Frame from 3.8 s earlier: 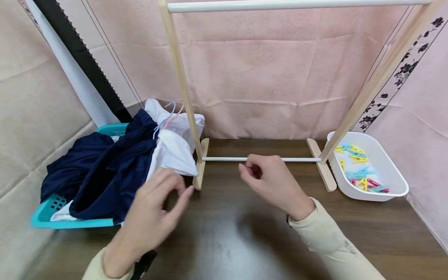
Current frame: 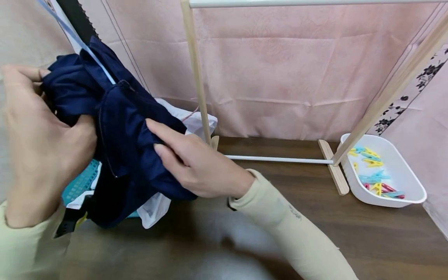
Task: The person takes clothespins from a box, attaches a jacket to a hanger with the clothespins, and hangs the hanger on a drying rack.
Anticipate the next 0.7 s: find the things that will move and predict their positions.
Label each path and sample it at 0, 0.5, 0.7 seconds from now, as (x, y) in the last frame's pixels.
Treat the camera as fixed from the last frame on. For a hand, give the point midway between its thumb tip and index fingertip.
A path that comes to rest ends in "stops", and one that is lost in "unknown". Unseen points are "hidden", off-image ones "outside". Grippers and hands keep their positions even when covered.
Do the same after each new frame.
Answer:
navy hooded jacket: (119, 132) (165, 121) (211, 126)
light blue hanger: (104, 70) (148, 58) (189, 50)
right hand: (149, 136) (217, 126) (254, 115)

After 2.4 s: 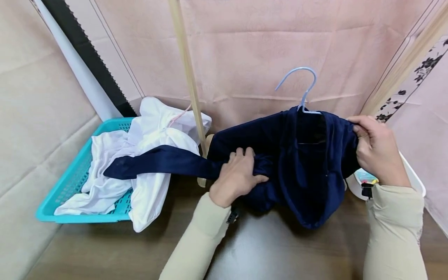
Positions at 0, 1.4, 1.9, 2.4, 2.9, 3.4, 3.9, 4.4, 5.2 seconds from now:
navy hooded jacket: (283, 159) (284, 151) (284, 150) (285, 150) (289, 149) (283, 150) (278, 155) (281, 155) (286, 154)
light blue hanger: (303, 105) (316, 90) (315, 90) (316, 89) (320, 87) (314, 89) (308, 96) (319, 95) (317, 94)
left hand: (257, 162) (159, 147) (168, 150) (161, 160) (223, 133) (227, 122) (222, 115) (218, 117) (229, 117)
right hand: (351, 122) (358, 116) (359, 116) (360, 116) (362, 116) (359, 116) (346, 117) (358, 116) (360, 117)

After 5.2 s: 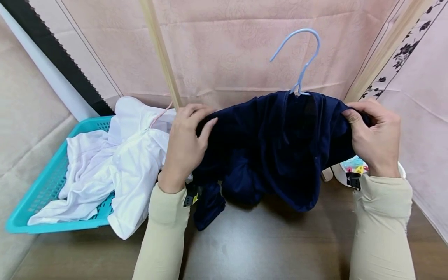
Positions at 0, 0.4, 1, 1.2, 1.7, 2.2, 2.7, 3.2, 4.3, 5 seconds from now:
navy hooded jacket: (270, 149) (268, 149) (259, 144) (257, 143) (258, 144) (258, 146) stops
light blue hanger: (298, 86) (292, 88) (273, 79) (270, 78) (268, 79) (269, 81) stops
turquoise clothespin: hidden hidden (350, 164) (350, 164) (351, 162) (350, 160) (357, 146) (361, 133) (366, 106) (333, 106)
left hand: (209, 113) (205, 116) (189, 111) stops
right hand: (341, 108) (338, 111) (354, 132) (347, 144) (345, 165) (345, 159) (347, 144) (357, 134) (377, 99) (334, 101)

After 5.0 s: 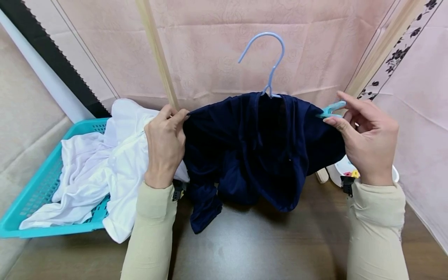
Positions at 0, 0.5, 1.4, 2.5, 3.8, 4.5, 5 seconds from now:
turquoise clothespin: (355, 161) (355, 161) (355, 161) hidden (373, 124) (372, 100) (244, 118)
right hand: (331, 105) (343, 111) (355, 141) (346, 157) (367, 122) (375, 97) (247, 114)

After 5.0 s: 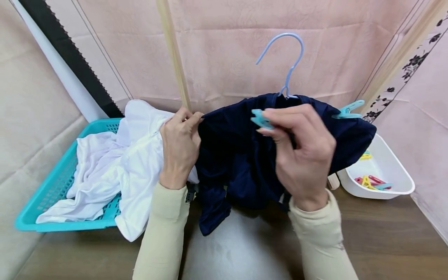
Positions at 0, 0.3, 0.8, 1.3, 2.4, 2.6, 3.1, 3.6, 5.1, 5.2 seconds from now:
navy hooded jacket: (266, 153) (295, 152) (279, 156) (280, 156) (277, 154) (276, 156) (270, 154) (269, 151) (265, 164) (269, 168)
light blue hanger: (286, 88) (289, 89) (292, 91) (294, 93) (296, 89) (299, 91) (289, 90) (284, 88) (277, 103) (278, 104)
turquoise clothespin: (349, 111) (351, 113) (353, 118) (355, 119) (352, 112) (356, 115) (349, 114) (337, 114) (345, 147) (351, 154)
turquoise clothespin: (262, 119) (228, 118) (218, 116) (221, 117) (218, 121) (213, 120) (209, 112) (205, 111) stops
right hand: (264, 116) (230, 119) (217, 119) (214, 113) (213, 116) (211, 117) (235, 115) (339, 106) (356, 167) (360, 173)

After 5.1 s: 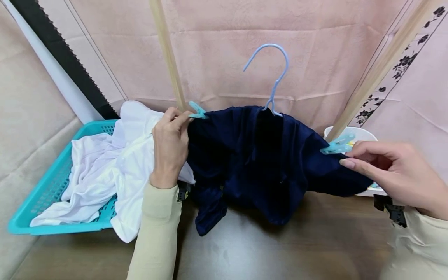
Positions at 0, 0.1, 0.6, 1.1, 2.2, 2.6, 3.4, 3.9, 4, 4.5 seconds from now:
navy hooded jacket: (260, 163) (264, 167) (278, 175) (285, 164) (255, 152) (256, 147) (225, 131) (217, 144) (217, 144) (213, 145)
light blue hanger: (271, 103) (272, 105) (263, 102) (291, 77) (265, 91) (264, 90) (212, 14) (213, 44) stops
turquoise clothespin: (337, 145) (343, 152) (349, 150) (342, 127) (255, 141) (248, 136) (181, 90) (180, 94) (178, 96) (176, 95)
turquoise clothespin: (198, 111) (200, 113) (205, 113) (252, 84) (273, 94) (274, 94) (244, 5) (240, 47) stops
left hand: (193, 115) (197, 116) (202, 117) (233, 136) (237, 186) (230, 172) (175, 142) (168, 132) stops
right hand: (348, 165) (352, 171) (358, 174) (339, 159) (238, 167) (232, 162) (257, 136) (253, 141) (253, 141) (235, 179)

